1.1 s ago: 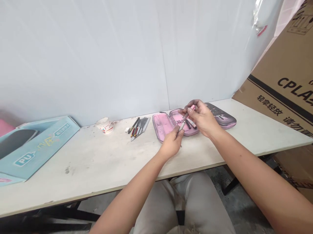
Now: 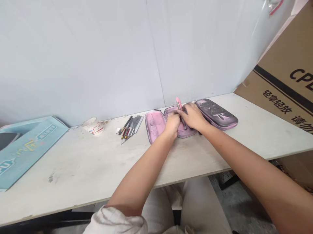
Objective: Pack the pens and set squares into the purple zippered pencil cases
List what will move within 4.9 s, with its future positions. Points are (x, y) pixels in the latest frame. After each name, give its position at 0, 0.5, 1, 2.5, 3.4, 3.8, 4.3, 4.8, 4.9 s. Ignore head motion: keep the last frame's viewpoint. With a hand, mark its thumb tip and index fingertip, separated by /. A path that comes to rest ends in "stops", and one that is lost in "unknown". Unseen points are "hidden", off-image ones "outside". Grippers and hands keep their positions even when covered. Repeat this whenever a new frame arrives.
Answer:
pink and white pen: (179, 106) (179, 116) (178, 126) (178, 126) (178, 126) (178, 126) hidden hidden hidden
red pencil with yellow end: (126, 133) (126, 133) (126, 133) (114, 135) (150, 134) (154, 134) (153, 128) (156, 126) (155, 128)
white pencil sharpener: (118, 131) (118, 131) hidden hidden hidden hidden (122, 134) (142, 127) (144, 130)
left hand: (181, 117)/(183, 113) (162, 128)/(164, 125) (116, 138)/(120, 134) (115, 133)/(121, 138) (122, 132)/(124, 136) (114, 139)/(116, 136) (126, 135)/(129, 133) (144, 127)/(149, 130) (146, 129)/(149, 132)
right hand: (178, 110)/(181, 112) (172, 119)/(179, 117) (129, 131)/(134, 128) (113, 132)/(117, 132) (153, 134)/(155, 136) (155, 134)/(157, 136) (156, 129)/(156, 129) stops

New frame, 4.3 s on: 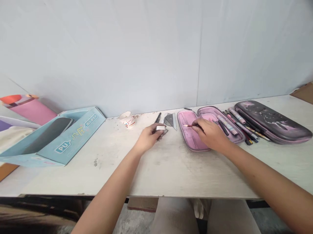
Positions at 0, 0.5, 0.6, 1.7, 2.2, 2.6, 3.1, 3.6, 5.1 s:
red pencil with yellow end: (192, 126) (195, 124) (194, 127) (194, 130) (194, 130) (194, 131) (188, 126) (187, 124) (185, 124)
white pencil sharpener: (160, 128) (182, 123) (183, 126) (184, 131) (183, 132) (184, 132) (178, 127) stops
left hand: (164, 130)/(165, 127) (184, 123)/(187, 127) (186, 126)/(187, 129) (188, 133)/(189, 132) (189, 129)/(189, 131) (190, 133)/(189, 132) (187, 128)/(185, 128) (185, 125)/(183, 125) (183, 125)/(182, 124)
right hand: (195, 127)/(193, 128) (198, 126)/(197, 126) (197, 127)/(195, 127) (195, 133)/(199, 138) (197, 133)/(196, 133) (191, 131)/(195, 137) (187, 127)/(192, 135) (189, 128)/(191, 132) (187, 127)/(187, 128)

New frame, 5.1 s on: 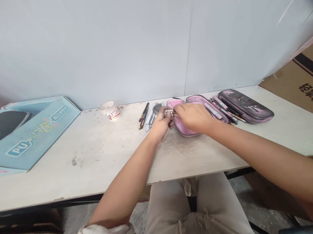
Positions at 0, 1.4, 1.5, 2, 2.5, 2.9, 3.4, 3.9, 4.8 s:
red pencil with yellow end: (175, 112) (214, 108) (210, 110) (213, 118) stops
white pencil sharpener: (169, 112) (200, 111) (191, 112) (107, 127) (85, 109) (98, 115) (123, 109) (192, 95) (195, 102)
black and yellow pencil: (142, 116) (142, 116) (142, 116) (142, 116) (108, 118) (109, 118) (131, 107) (200, 97) hidden
left hand: (175, 112)/(173, 111) (217, 107)/(210, 107) (205, 110)/(201, 110) (105, 123)/(106, 124) (81, 112)/(82, 109) (90, 115)/(92, 112) (118, 108)/(121, 104) (196, 91)/(195, 92) (139, 101)/(142, 101)
right hand: (178, 114)/(178, 115) (216, 108)/(214, 108) (210, 110)/(212, 110) (135, 110)/(139, 110) (105, 120)/(110, 119) (106, 119)/(110, 119) (125, 109)/(122, 104) (199, 95)/(197, 92) (172, 103)/(172, 102)

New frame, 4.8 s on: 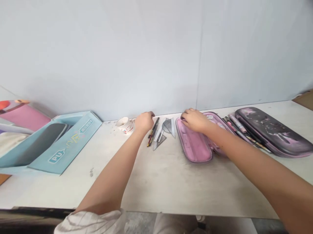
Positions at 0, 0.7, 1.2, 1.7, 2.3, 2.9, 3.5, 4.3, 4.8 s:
red and black pencil: (151, 138) (151, 140) (186, 125) (219, 131) hidden hidden hidden hidden hidden
black pen: (154, 132) (154, 132) (154, 132) (154, 132) (154, 132) (154, 132) (154, 132) (162, 143) (199, 126)
small dark pencil lead tube: (187, 115) (187, 115) (187, 115) (187, 115) (186, 111) (227, 125) hidden hidden hidden
left hand: (151, 118)/(154, 116) (149, 149)/(146, 147) (187, 134)/(189, 137) (200, 121)/(199, 120) (183, 113)/(184, 114) (224, 125)/(223, 130) (165, 137)/(167, 140) (152, 148)/(160, 143) (180, 136)/(181, 137)
right hand: (182, 121)/(183, 119) (153, 136)/(158, 136) (185, 126)/(186, 128) (210, 120)/(213, 119) (188, 112)/(190, 112) (228, 129)/(230, 126) (177, 136)/(180, 134) (164, 147)/(167, 143) (204, 135)/(206, 130)

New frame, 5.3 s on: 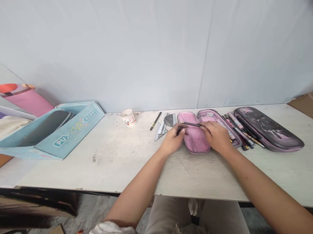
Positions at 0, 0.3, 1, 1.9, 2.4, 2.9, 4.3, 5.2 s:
black pen: (192, 124) (193, 127) (203, 131) (215, 132) hidden hidden hidden hidden
black pen with gold label: (156, 121) (156, 121) (156, 121) (155, 120) (190, 111) (217, 125) (220, 132) (220, 132)
long grey transparent set square: (160, 129) (160, 129) (160, 129) (160, 129) (160, 129) (160, 129) (193, 128) (190, 131)
left hand: (185, 129)/(188, 128) (181, 131)/(184, 132) (194, 134)/(198, 128) (152, 126)/(148, 125) (186, 126)/(187, 130) (195, 131)/(194, 130) (192, 130)/(191, 120) (159, 115)/(162, 114)
right hand: (203, 128)/(199, 125) (207, 128)/(202, 126) (212, 132)/(208, 130) (173, 124)/(177, 124) (188, 121)/(189, 124) (218, 129)/(222, 128) (200, 131)/(198, 122) (165, 126)/(168, 123)

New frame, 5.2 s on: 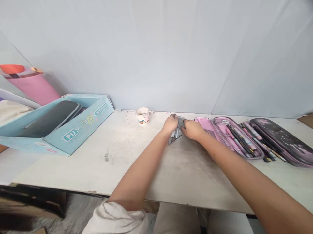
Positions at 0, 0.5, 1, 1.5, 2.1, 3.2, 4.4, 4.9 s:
grey transparent protractor: (180, 123) (181, 123) (180, 121) (192, 124) (206, 128) (210, 136) (210, 136) hidden
clear straight ruler: (193, 122) (193, 122) (193, 122) (193, 122) (193, 122) (176, 118) (213, 139) hidden
grey transparent set square: (175, 136) (175, 136) (175, 136) (175, 136) (175, 136) (175, 136) (174, 137) (197, 118)
left hand: (177, 116)/(178, 115) (178, 111)/(180, 118) (180, 112)/(180, 117) (182, 109)/(183, 116) (225, 127)/(220, 130) (170, 112)/(177, 116) (178, 118)/(175, 123) (194, 122)/(196, 118)
right hand: (182, 127)/(184, 125) (182, 127)/(180, 128) (181, 130)/(179, 131) (181, 127)/(178, 128) (219, 132)/(217, 127) (179, 121)/(179, 121) (176, 137)/(179, 136) (201, 124)/(199, 116)

